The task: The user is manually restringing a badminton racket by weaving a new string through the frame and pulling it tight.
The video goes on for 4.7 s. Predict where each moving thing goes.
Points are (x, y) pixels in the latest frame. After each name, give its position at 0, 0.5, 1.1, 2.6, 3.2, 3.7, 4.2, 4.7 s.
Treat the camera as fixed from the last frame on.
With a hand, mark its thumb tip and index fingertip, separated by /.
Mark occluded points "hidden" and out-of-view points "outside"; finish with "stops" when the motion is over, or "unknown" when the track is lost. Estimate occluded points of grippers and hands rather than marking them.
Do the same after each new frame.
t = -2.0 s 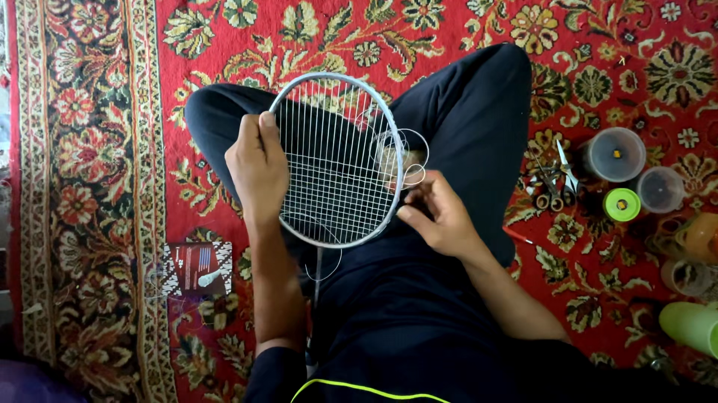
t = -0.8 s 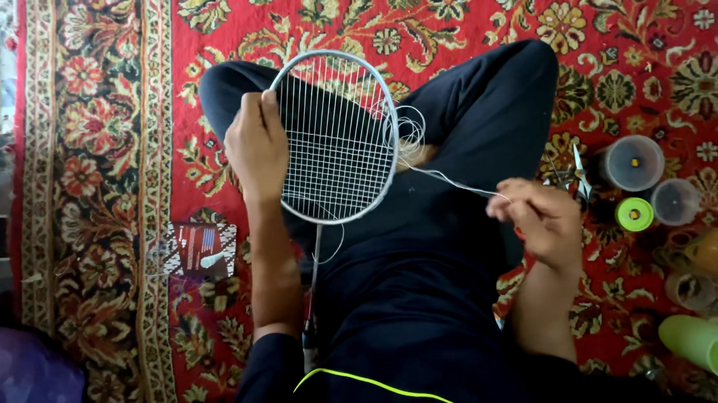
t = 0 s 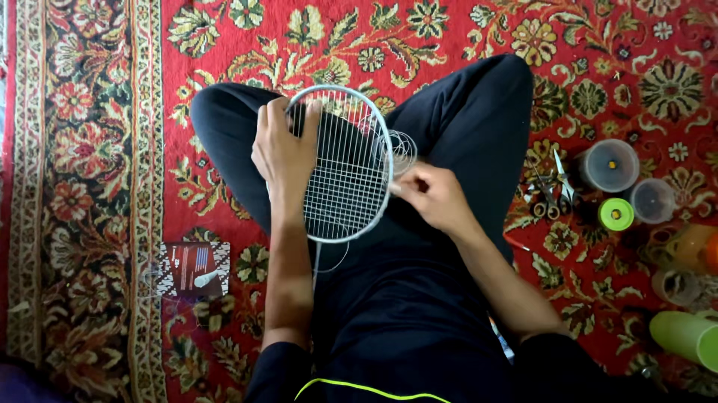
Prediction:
silver badminton racket: (334, 163) (304, 161) (332, 163) (359, 166) (375, 167) (402, 162) (402, 156) (341, 152)
white racket string: (402, 159) (404, 172) (408, 174) (444, 162) (459, 150) (468, 142) (468, 141) (458, 143)
left hand: (320, 106)/(291, 104) (283, 98)/(253, 106) (311, 95)/(277, 100) (323, 103)/(307, 117) (315, 139)/(312, 160) (345, 176)/(374, 154) (336, 189)/(388, 153) (295, 168)/(283, 130)
right hand: (390, 188)/(396, 187) (506, 189)/(488, 203) (429, 194)/(453, 199) (456, 171)/(488, 189) (508, 116)/(533, 146) (494, 109)/(517, 129) (500, 105)/(518, 126) (542, 124)/(523, 137)

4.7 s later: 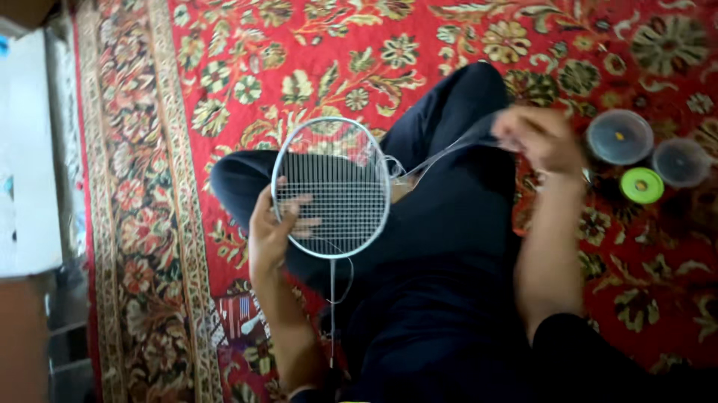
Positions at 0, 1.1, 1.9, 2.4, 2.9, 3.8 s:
silver badminton racket: (331, 187) (301, 186) stops
white racket string: (438, 154) (407, 185) (429, 216) (442, 197) (409, 163) (412, 182)
left hand: (297, 209)/(282, 180) (447, 200)/(444, 162) (402, 220)/(413, 216) (427, 202)/(429, 197) (311, 273)/(300, 251) (364, 143)/(363, 127)
right hand: (510, 119)/(497, 134) (462, 173)/(458, 171) (485, 180)/(474, 178) (440, 187)/(439, 190) (604, 114)/(595, 114) (589, 159)/(581, 175)

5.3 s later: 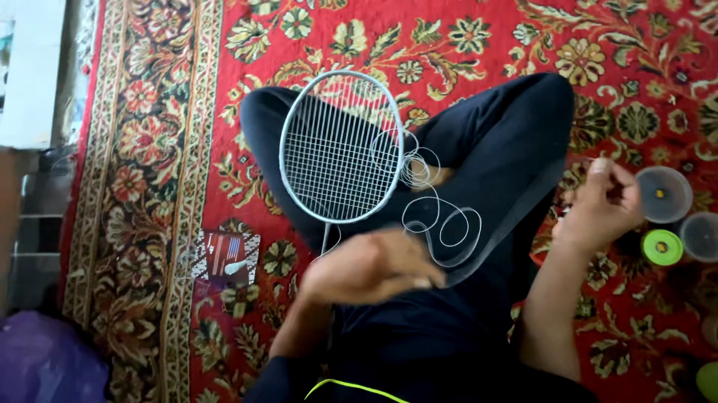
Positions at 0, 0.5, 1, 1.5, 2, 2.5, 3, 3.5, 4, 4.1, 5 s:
silver badminton racket: (341, 147) (368, 160) (380, 166) (383, 174) (392, 179) (400, 179) (410, 183) (406, 177) (407, 179) (407, 182) (418, 188)
white racket string: (438, 213) (439, 166) (444, 205) (441, 208) (435, 202) (437, 191) (439, 181) (434, 175) (438, 178) stops
left hand: (421, 274)/(442, 265) (327, 116)/(324, 125) (335, 122)/(335, 130) (340, 125)/(340, 133) (349, 131)/(348, 137) (362, 137)/(352, 128) (380, 158)/(365, 122) unknown
right hand: (601, 163)/(600, 166) (490, 142)/(492, 135) (454, 204)/(455, 212) (457, 209)/(458, 212) (456, 217)/(462, 194) (454, 205)/(457, 187) (457, 202)/(461, 166) (454, 194)/(463, 168) (458, 200)/(462, 162) (458, 201)/(461, 160) (468, 190)/(477, 140)

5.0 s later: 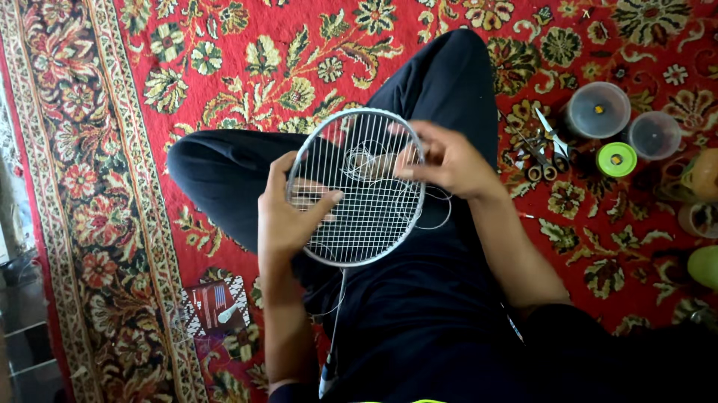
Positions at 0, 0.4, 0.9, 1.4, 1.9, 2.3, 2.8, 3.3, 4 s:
silver badminton racket: (356, 187) (358, 193) (364, 196) (366, 197) (366, 197) (367, 197) (369, 194) (369, 196) (366, 177)
white racket string: (376, 170) (374, 173) (374, 173) (374, 173) (374, 173) (374, 173) (374, 173) (374, 173) (347, 182)
left hand: (338, 197)/(301, 154) (343, 201)/(306, 162) (345, 202)/(311, 164) (347, 201)/(314, 162) (346, 201)/(314, 161) (347, 199)/(317, 160) (354, 198)/(327, 157) (347, 174)/(328, 150) (333, 192)/(322, 165)
right hand: (401, 174)/(394, 123) (395, 158)/(386, 108) (391, 153)/(383, 109) (383, 146)/(376, 107) (374, 145)/(364, 103) (363, 143)/(352, 105) (358, 144)/(342, 107) (349, 155)/(325, 129) (333, 169)/(329, 175)

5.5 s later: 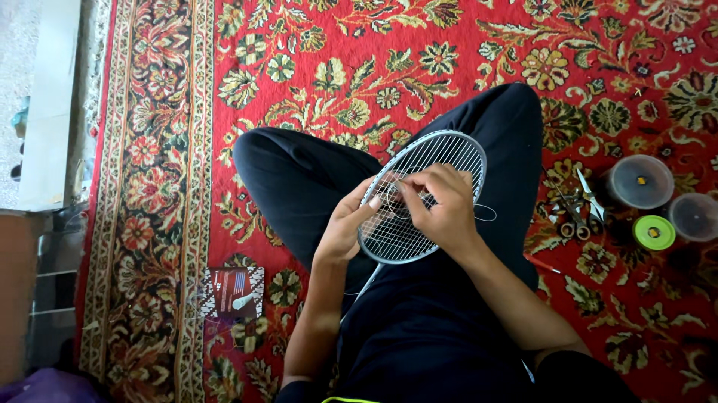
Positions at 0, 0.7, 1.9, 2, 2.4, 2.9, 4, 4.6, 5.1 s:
silver badminton racket: (422, 197) (426, 198) (428, 201) (428, 201) (430, 203) (390, 196) (336, 172) (345, 174) (373, 173)
white racket string: (397, 199) (405, 208) (393, 196) (392, 195) (390, 187) (408, 216) (396, 165) (418, 182) (417, 183)
left hand: (379, 200)/(386, 173) (381, 196)/(384, 170) (387, 211)/(390, 182) (387, 211)/(390, 183) (395, 214)/(399, 189) (379, 144)/(390, 119) (291, 114)/(284, 140) (302, 113)/(288, 137) (331, 110)/(319, 133)
right hand: (400, 184)/(401, 184) (394, 249)/(396, 253) (396, 183)/(397, 185) (396, 182)/(398, 185) (393, 187)/(415, 175) (409, 216)/(410, 217) (484, 162)/(481, 161) (493, 173)/(484, 167) (441, 195)/(444, 189)

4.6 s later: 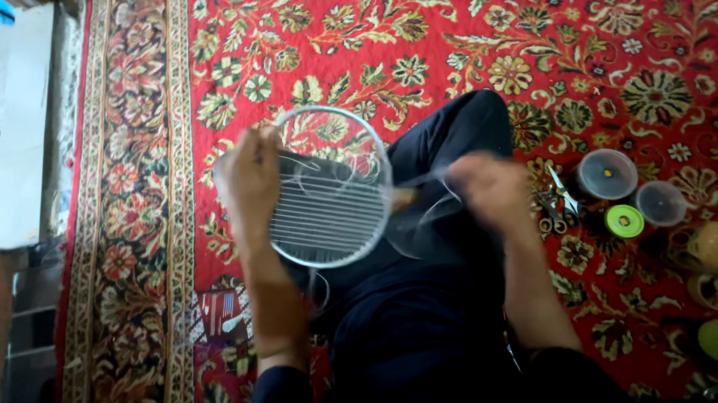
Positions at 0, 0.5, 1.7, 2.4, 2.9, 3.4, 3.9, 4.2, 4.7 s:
silver badminton racket: (325, 187) (352, 184) (340, 180) (311, 176) (343, 181) (339, 177) (353, 180) (357, 180) (376, 184)
white racket string: (398, 190) (396, 191) (447, 171) (431, 168) (412, 195) (397, 185) (420, 199) (429, 189) (400, 198)
left hand: (279, 132)/(267, 155) (306, 127)/(297, 149) (290, 123)/(282, 146) (260, 120)/(262, 146) (299, 124)/(291, 145) (297, 123)/(286, 145) (314, 127)/(306, 147) (324, 127)/(315, 146) (311, 136)/(328, 156)
right hand: (467, 176)/(458, 171) (419, 201)/(421, 195) (428, 188)/(419, 174) (501, 129)/(518, 151) (427, 181)/(423, 180) (417, 192)/(427, 157) (430, 186)/(450, 193) (502, 173)/(489, 151) (432, 191)/(443, 201)

